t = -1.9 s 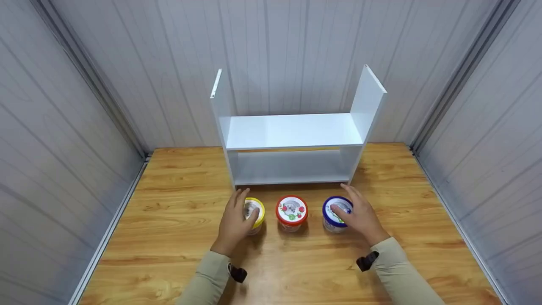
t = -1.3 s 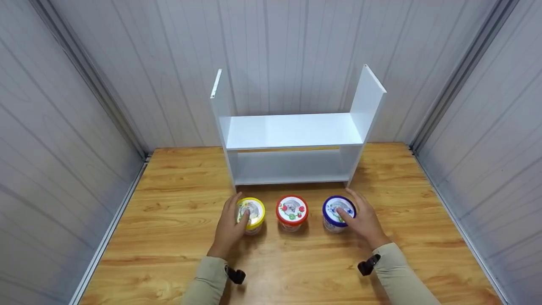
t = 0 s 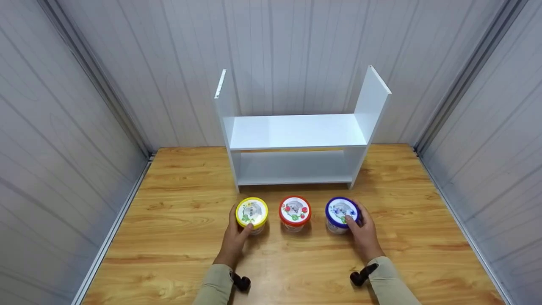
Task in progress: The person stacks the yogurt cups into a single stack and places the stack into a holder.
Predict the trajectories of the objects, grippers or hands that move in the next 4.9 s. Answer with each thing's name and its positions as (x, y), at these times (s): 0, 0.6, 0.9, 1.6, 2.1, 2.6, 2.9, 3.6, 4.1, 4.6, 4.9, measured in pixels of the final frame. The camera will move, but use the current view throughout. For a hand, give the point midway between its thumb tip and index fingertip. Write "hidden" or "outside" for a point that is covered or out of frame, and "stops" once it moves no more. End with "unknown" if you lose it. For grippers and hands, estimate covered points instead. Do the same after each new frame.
cup with blue lid: (340, 215) (340, 215) (341, 216) (341, 215) (341, 215) (340, 215) (341, 213) (339, 207) (338, 200) (337, 193) (336, 191)
right hand: (348, 206) (349, 207) (349, 209) (347, 210) (346, 210) (346, 210) (346, 209) (344, 201) (344, 196) (343, 189) (341, 186)

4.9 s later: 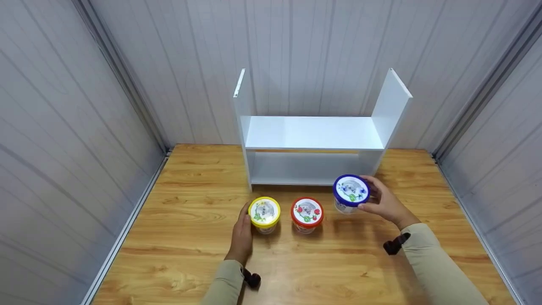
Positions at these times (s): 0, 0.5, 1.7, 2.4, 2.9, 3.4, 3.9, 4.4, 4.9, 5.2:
cup with blue lid: (350, 194) (348, 190) (337, 190) (329, 190) (323, 192) (317, 193) (312, 193) (307, 194) (299, 195) (295, 196)
right hand: (356, 190) (354, 187) (343, 186) (334, 186) (328, 187) (322, 188) (317, 188) (311, 188) (304, 190) (300, 190)

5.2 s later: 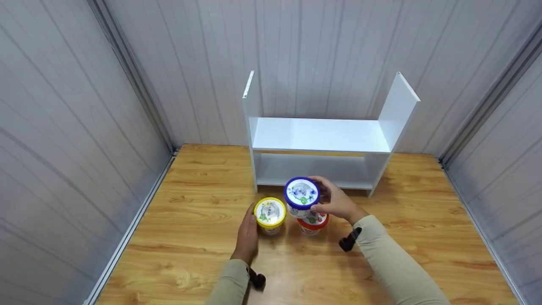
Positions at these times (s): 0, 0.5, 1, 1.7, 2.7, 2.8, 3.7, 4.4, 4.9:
cup with blue lid: (301, 197) (294, 198) (289, 198) (281, 198) (274, 199) (273, 200) (269, 202) stops
right hand: (306, 192) (298, 192) (293, 192) (285, 192) (278, 192) (277, 193) (273, 194) (272, 194) (277, 192)

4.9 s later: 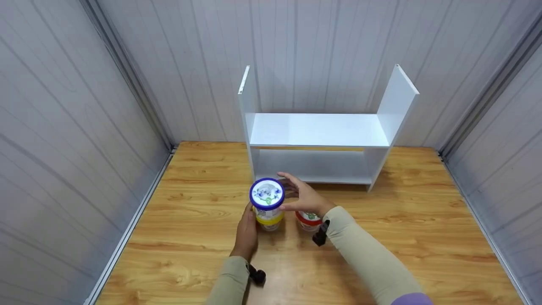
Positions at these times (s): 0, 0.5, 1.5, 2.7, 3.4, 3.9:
right hand: (275, 189) (287, 188) (311, 197) (316, 207) stops

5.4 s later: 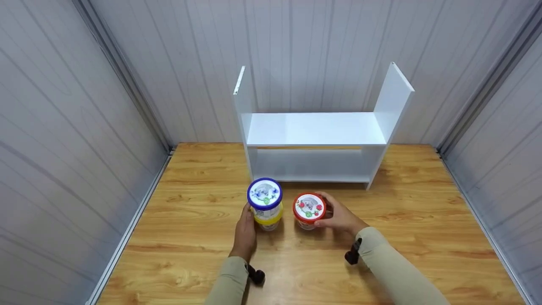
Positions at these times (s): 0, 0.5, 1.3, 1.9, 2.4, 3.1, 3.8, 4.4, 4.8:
cup with red lid: (309, 210) (310, 207) (310, 201) (310, 197) (309, 193) (308, 188) (306, 184) (303, 179) (301, 176)
right hand: (312, 205) (312, 202) (313, 195) (313, 191) (311, 187) (311, 182) (308, 178) (305, 173) (306, 168)

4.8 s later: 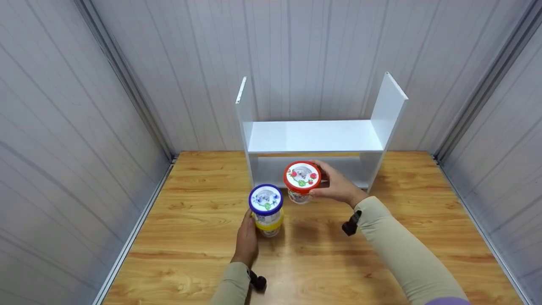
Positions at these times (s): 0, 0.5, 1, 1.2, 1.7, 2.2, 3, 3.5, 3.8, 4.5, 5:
cup with red lid: (302, 181) (299, 176) (293, 176) (291, 176) (285, 178) (278, 179) (271, 183) (266, 185) stops
right hand: (305, 174) (302, 170) (295, 170) (293, 170) (288, 170) (280, 172) (273, 175) (268, 177) (267, 177) (268, 177) (287, 174)

